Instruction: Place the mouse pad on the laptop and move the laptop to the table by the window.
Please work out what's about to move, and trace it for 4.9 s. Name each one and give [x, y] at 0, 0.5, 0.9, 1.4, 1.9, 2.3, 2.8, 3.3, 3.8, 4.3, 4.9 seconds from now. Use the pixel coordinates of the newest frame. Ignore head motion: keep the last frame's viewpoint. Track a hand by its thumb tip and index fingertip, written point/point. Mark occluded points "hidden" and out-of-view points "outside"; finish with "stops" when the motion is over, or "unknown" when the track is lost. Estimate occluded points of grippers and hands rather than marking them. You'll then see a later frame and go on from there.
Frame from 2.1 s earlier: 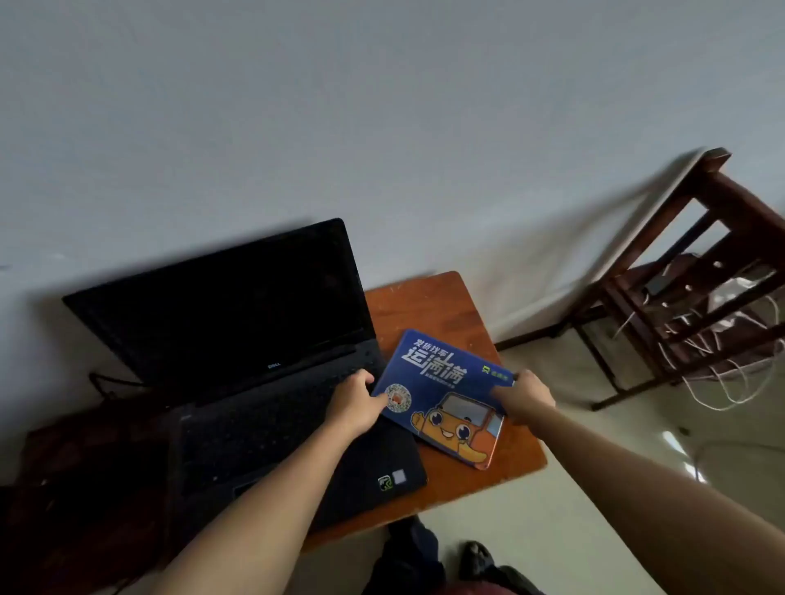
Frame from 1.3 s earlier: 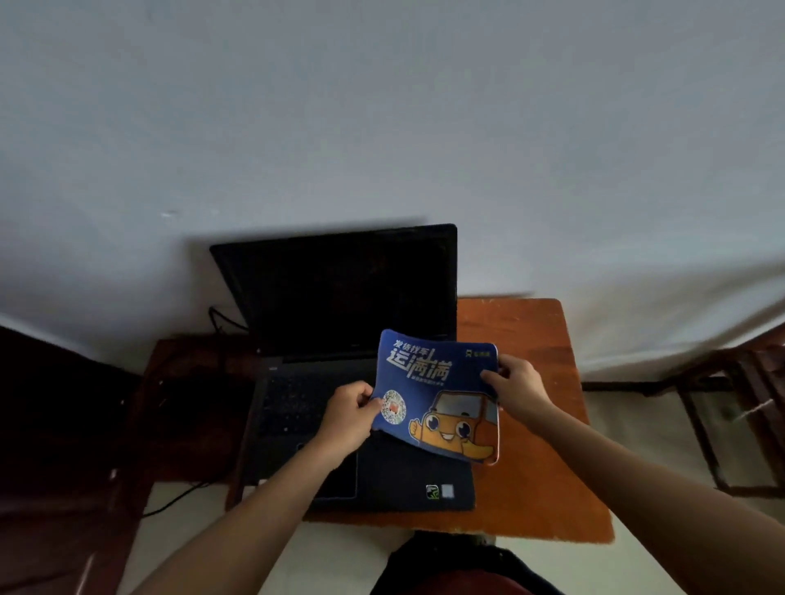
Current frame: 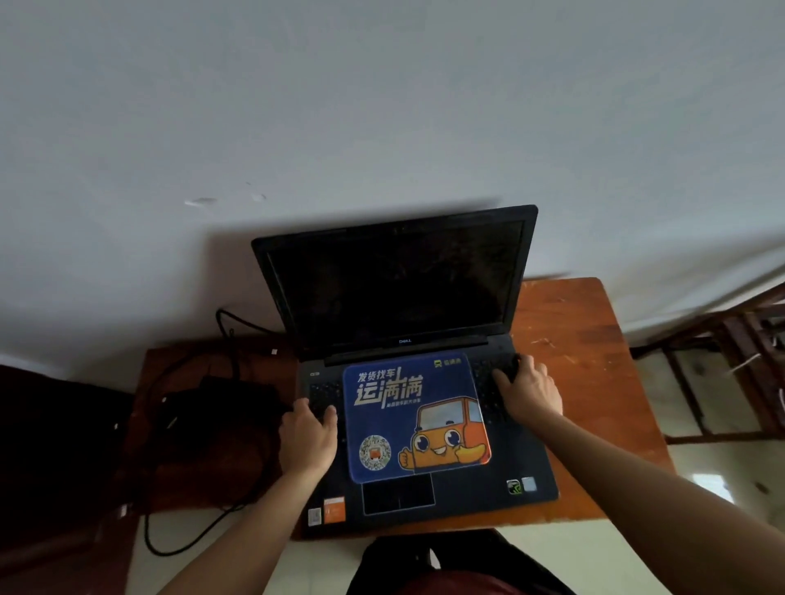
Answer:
blue cartoon mouse pad: [415, 415] [418, 428] [424, 463] [604, 558] outside outside outside outside outside outside outside
black laptop: [407, 351] [412, 360] [432, 393] [656, 490] outside outside outside outside outside outside outside
left hand: [330, 408]/[305, 403] [332, 395]/[299, 416] [349, 415]/[313, 412] [554, 453]/[530, 397] outside outside outside outside outside outside outside
right hand: [497, 370]/[519, 363] [499, 369]/[524, 379] [516, 428]/[549, 419] outside outside outside outside outside outside outside outside

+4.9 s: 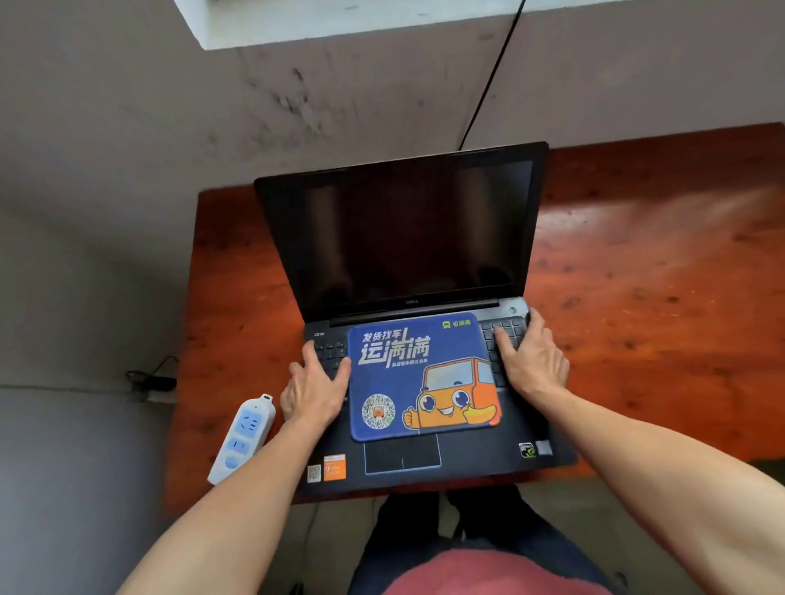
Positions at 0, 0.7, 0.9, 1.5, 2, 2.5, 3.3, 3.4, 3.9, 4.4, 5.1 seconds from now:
blue cartoon mouse pad: [422, 374] [422, 374] [421, 373] [417, 364] [419, 370] [506, 361] [593, 381] [589, 382] [587, 385] [601, 383] [621, 395]
left hand: [345, 357]/[308, 344] [348, 366]/[312, 355] [332, 377]/[307, 371] [316, 386]/[306, 386] [360, 380]/[349, 377] [462, 376]/[460, 385] [595, 426]/[574, 391] [594, 433]/[578, 392] [624, 444]/[603, 400] [628, 443]/[611, 401] [424, 381]/[405, 366]
right hand: [501, 330]/[534, 314] [506, 325]/[539, 321] [514, 352]/[537, 352] [536, 386]/[539, 377] [472, 363]/[477, 361] [591, 358]/[583, 357] [693, 384]/[691, 367] [693, 389]/[687, 371] [681, 383]/[689, 372] [700, 383]/[696, 357] [492, 266]/[475, 221]

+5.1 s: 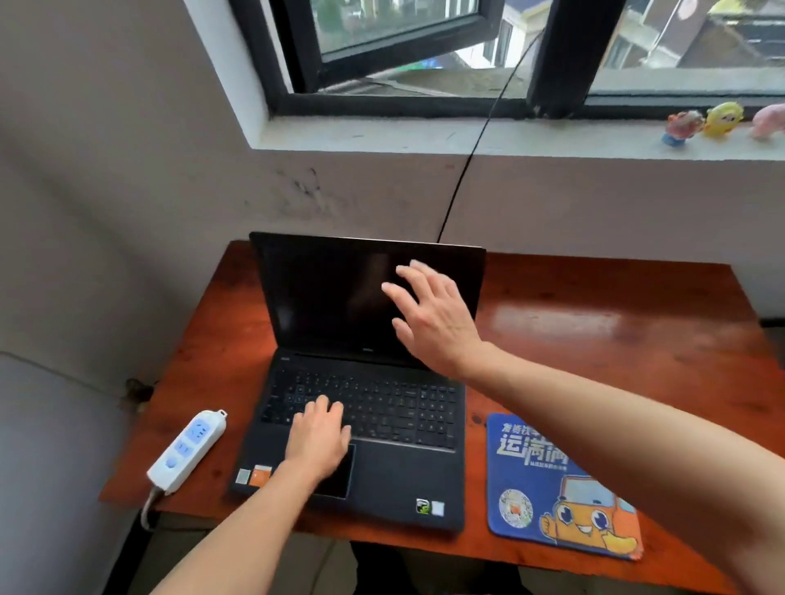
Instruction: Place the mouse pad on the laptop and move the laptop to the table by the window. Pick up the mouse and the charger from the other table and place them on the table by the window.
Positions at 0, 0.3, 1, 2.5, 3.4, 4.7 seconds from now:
left hand: [349, 423]/[339, 407] [331, 429]/[323, 393] [327, 433]/[322, 396] unknown
right hand: [403, 326]/[394, 289] [360, 264]/[369, 237] [361, 289]/[362, 261] unknown

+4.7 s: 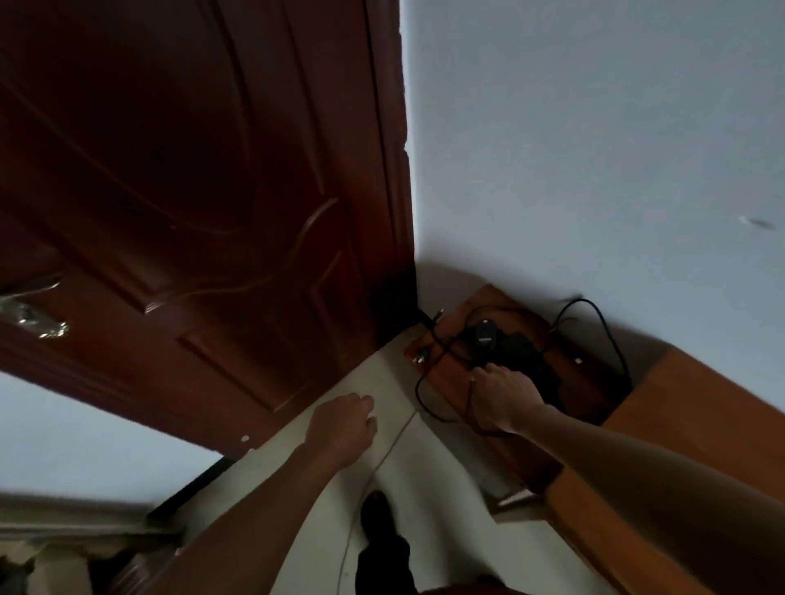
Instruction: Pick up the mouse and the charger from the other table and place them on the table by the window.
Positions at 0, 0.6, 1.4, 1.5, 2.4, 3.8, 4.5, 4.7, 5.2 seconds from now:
black wired mouse: [486, 336] [486, 336] [478, 314] [481, 306] [463, 212] [484, 255] [453, 256] [446, 268] [471, 276]
black charger with cables: [525, 359] [525, 359] [525, 359] [525, 359] [525, 359] [522, 328] [522, 373] [523, 378] [529, 338]
left hand: [374, 413]/[368, 409] [390, 311]/[387, 313] [434, 272]/[430, 278] [456, 269]/[454, 274] [472, 198]/[472, 207] [499, 245]/[497, 266] [466, 255]/[470, 263] [457, 267]/[461, 273] [483, 275]/[487, 282]
right hand: [476, 393]/[468, 377] [482, 343]/[490, 338] [477, 319]/[482, 326] [479, 311]/[483, 315] [500, 309]/[502, 341] [500, 298]/[500, 292] [524, 372]/[555, 344] [508, 355]/[513, 334] [500, 306]/[499, 308]

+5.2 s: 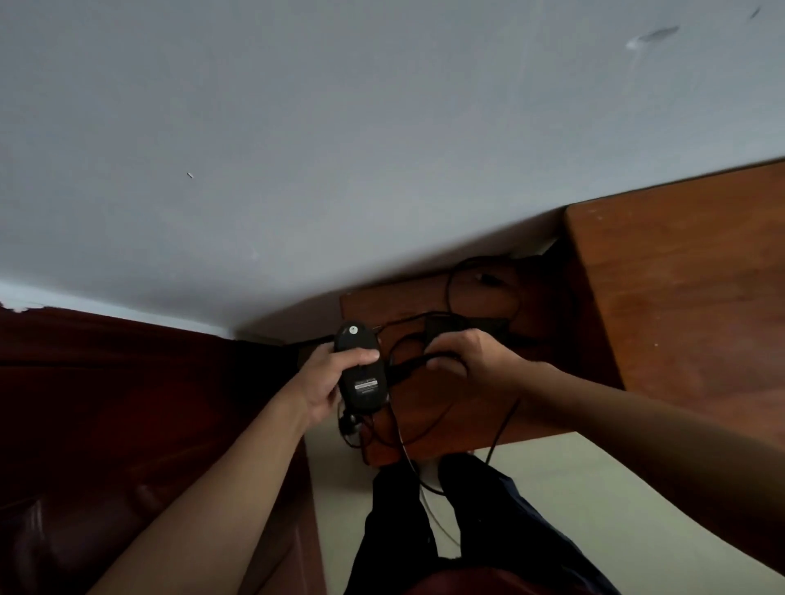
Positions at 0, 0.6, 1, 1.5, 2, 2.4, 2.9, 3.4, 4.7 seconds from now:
black wired mouse: [361, 368] [321, 405] [263, 469] [230, 494] outside outside outside hidden hidden
black charger with cables: [466, 334] [471, 339] [457, 358] [473, 440] outside outside outside outside hidden
left hand: [380, 363]/[383, 353] [334, 388]/[351, 390] [272, 444]/[302, 440] [243, 469]/[287, 459] outside outside outside unknown
right hand: [429, 361]/[426, 360] [476, 378]/[473, 307] [465, 396]/[480, 342] [458, 456]/[491, 421] outside outside outside outside unknown

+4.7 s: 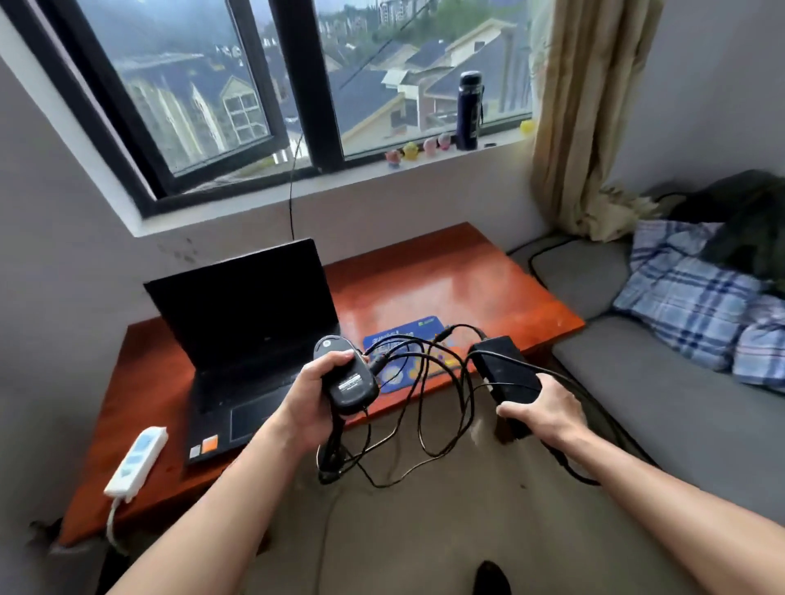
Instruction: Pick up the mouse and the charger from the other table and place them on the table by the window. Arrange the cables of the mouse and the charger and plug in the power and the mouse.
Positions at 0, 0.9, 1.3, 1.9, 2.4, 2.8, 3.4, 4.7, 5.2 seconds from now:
black wired mouse: [345, 374] [385, 220] [397, 236] [383, 240] [299, 196] [228, 297] [274, 361] [276, 344] [276, 344]
black charger with cables: [508, 382] [465, 246] [463, 251] [466, 259] [462, 264] stops
left hand: [356, 359]/[367, 360] [390, 229]/[390, 234] [400, 242]/[400, 250] [387, 250]/[383, 250] [295, 200]/[297, 206] [222, 297]/[219, 301] [273, 363]/[260, 371] [286, 288]/[292, 286] [277, 287]/[286, 292]
right hand: [498, 408]/[515, 392] [460, 270]/[472, 266] [462, 276]/[475, 270] [464, 276]/[470, 263] [347, 271]/[338, 245] [350, 289]/[361, 290] [372, 309]/[375, 314] [342, 243]/[345, 250] [399, 238]/[403, 243]

